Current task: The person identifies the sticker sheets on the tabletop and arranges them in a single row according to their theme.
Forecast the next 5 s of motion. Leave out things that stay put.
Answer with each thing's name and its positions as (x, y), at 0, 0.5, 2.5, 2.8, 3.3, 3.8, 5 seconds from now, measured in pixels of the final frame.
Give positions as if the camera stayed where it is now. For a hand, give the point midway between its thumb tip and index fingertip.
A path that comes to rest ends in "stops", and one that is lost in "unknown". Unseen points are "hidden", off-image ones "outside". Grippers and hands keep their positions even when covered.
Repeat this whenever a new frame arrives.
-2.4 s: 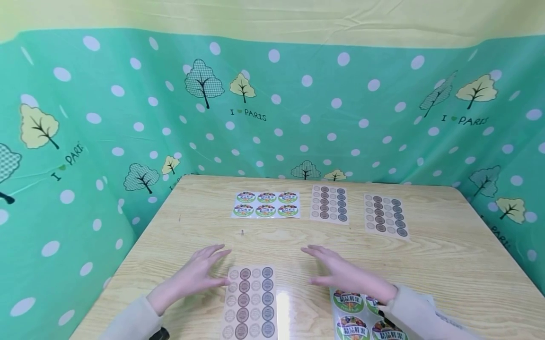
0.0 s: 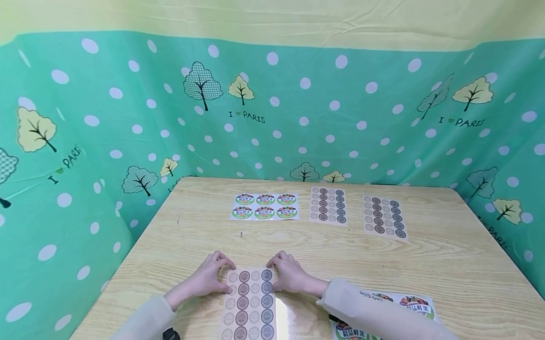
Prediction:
brown sheet of round stickers: (249, 307) (249, 306) (234, 284) (230, 275) (223, 266) (214, 259) (208, 254)
left hand: (229, 283) (229, 285) (215, 258) (210, 250) (202, 242) (195, 237) (186, 235)
right hand: (266, 282) (266, 282) (255, 257) (253, 250) (246, 244) (238, 237) (228, 234)

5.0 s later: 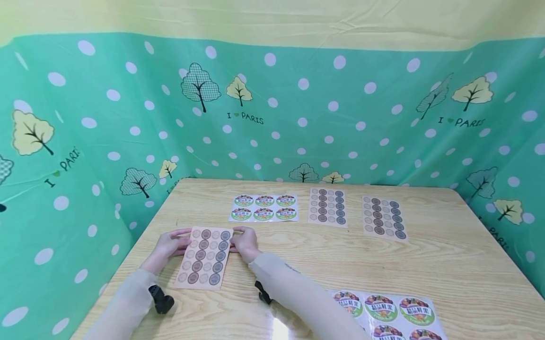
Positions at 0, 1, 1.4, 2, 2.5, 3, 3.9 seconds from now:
left hand: (185, 237) (185, 239) (191, 235) (212, 228) (233, 225) (261, 223) (304, 212)
right hand: (227, 236) (228, 236) (230, 234) (254, 227) (278, 220) (305, 212) (337, 206)

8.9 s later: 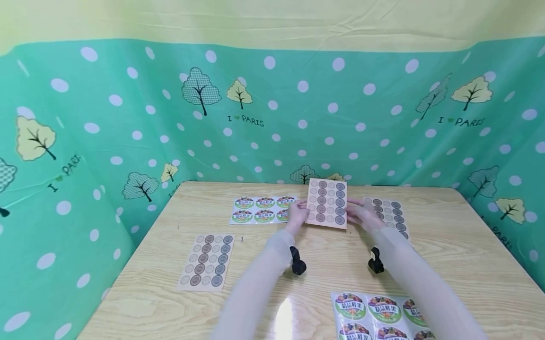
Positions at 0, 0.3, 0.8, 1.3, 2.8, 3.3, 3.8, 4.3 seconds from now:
brown sheet of round stickers: (327, 203) (323, 205) (314, 209) (305, 214) (270, 246) (263, 252) (257, 255) (254, 258)
left hand: (307, 207) (304, 207) (293, 213) (283, 218) (246, 252) (238, 258) (232, 262) (230, 264)
right hand: (346, 205) (343, 207) (334, 211) (325, 216) (290, 247) (283, 253) (278, 255) (275, 257)

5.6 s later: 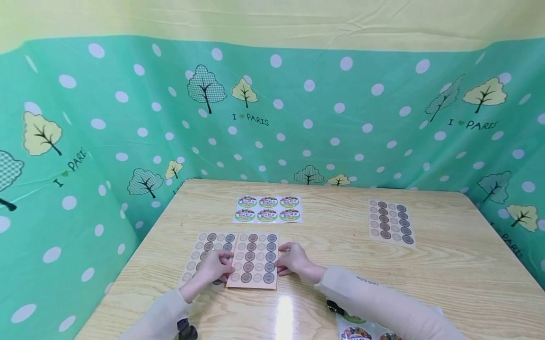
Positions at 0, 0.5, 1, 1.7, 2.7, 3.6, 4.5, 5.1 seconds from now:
left hand: (229, 266) (239, 254) (263, 244) (309, 239) (364, 230) (369, 230) stops
right hand: (274, 260) (288, 253) (314, 248) (364, 242) (408, 224) (409, 224) (407, 226) (410, 218)

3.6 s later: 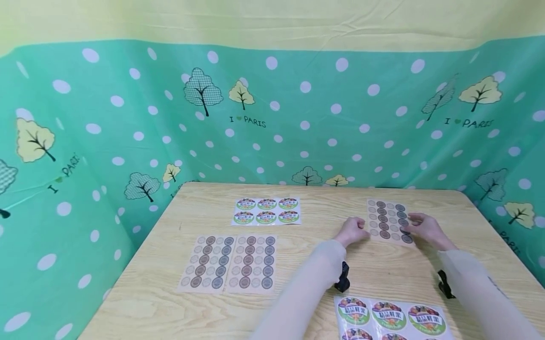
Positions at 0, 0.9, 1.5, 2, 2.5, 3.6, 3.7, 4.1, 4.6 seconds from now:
brown sheet of round stickers: (390, 222) (389, 222) (388, 219) (388, 219) (390, 220) (374, 225) (372, 226) (357, 231) (340, 238)
left hand: (368, 230) (369, 232) (370, 232) (369, 232) (368, 231) (352, 228) (350, 229) (334, 235) (317, 242)
right hand: (407, 223) (406, 226) (409, 218) (411, 216) (411, 221) (397, 225) (395, 226) (379, 230) (361, 236)

